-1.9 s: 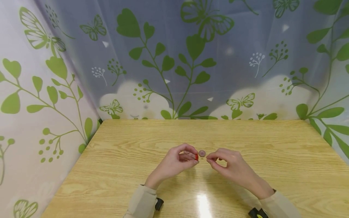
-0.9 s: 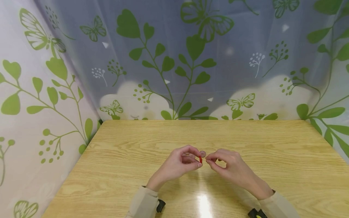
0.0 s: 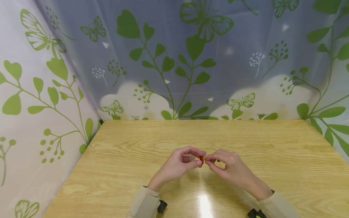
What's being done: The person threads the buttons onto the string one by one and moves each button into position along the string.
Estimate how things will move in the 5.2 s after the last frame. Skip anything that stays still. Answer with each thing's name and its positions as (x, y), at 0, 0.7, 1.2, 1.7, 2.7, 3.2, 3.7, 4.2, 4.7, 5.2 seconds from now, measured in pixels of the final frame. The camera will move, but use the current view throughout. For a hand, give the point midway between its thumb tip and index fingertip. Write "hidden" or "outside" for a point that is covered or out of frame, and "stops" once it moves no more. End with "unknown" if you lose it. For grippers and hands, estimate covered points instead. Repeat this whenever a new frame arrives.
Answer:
red button: (202, 160) (204, 160) (202, 161) (202, 160) (203, 160) (203, 162) (204, 163) (205, 163) stops

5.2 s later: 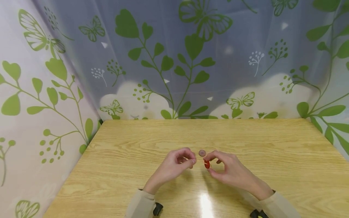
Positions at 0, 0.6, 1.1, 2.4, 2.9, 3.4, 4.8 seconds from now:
red button: (207, 164) (208, 167) (210, 168) (217, 169) (220, 169) (222, 169) (228, 170)
left hand: (195, 159) (192, 159) (190, 159) (188, 158) stops
right hand: (205, 162) (207, 165) (208, 166) (215, 169) (218, 169) (220, 169) (226, 170)

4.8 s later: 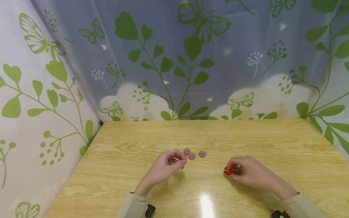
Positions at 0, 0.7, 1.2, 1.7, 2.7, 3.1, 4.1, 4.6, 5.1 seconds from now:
thin yellow string: (208, 167) (207, 167) (207, 167) (207, 167) (209, 168) (208, 169) (200, 165) (199, 163) (201, 161)
left hand: (186, 158) (185, 159) (184, 159) (184, 159) (189, 160) (194, 160) (196, 158) stops
right hand: (226, 171) (227, 171) (228, 171) (228, 170) (219, 160) (211, 160) (201, 161) stops

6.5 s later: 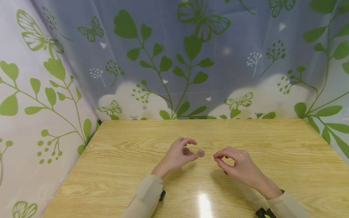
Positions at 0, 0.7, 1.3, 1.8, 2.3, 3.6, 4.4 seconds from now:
mauve button: (201, 153) (201, 153) (201, 153) (200, 153) (200, 154) (197, 147) (191, 145)
thin yellow string: (214, 159) (216, 160) (216, 160) (216, 160) (217, 169) stops

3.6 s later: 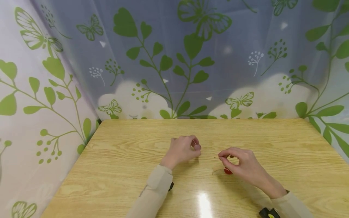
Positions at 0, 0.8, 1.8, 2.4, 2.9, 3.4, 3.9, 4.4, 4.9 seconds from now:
mauve button: (197, 147) (192, 145) (191, 147) (192, 149) (194, 151) (196, 152) (199, 155) (202, 155) (203, 156)
thin yellow string: (218, 170) (218, 168) (218, 169) (218, 169) (218, 169) (217, 169) (211, 157) (208, 157) (207, 157)
left hand: (196, 146) (193, 144) (193, 146) (193, 148) (195, 150) (196, 151) (199, 153) (201, 154) (203, 155)
right hand: (218, 156) (217, 156) (215, 157) (215, 157) (214, 157) (213, 156) (211, 157) (209, 157) (208, 157)

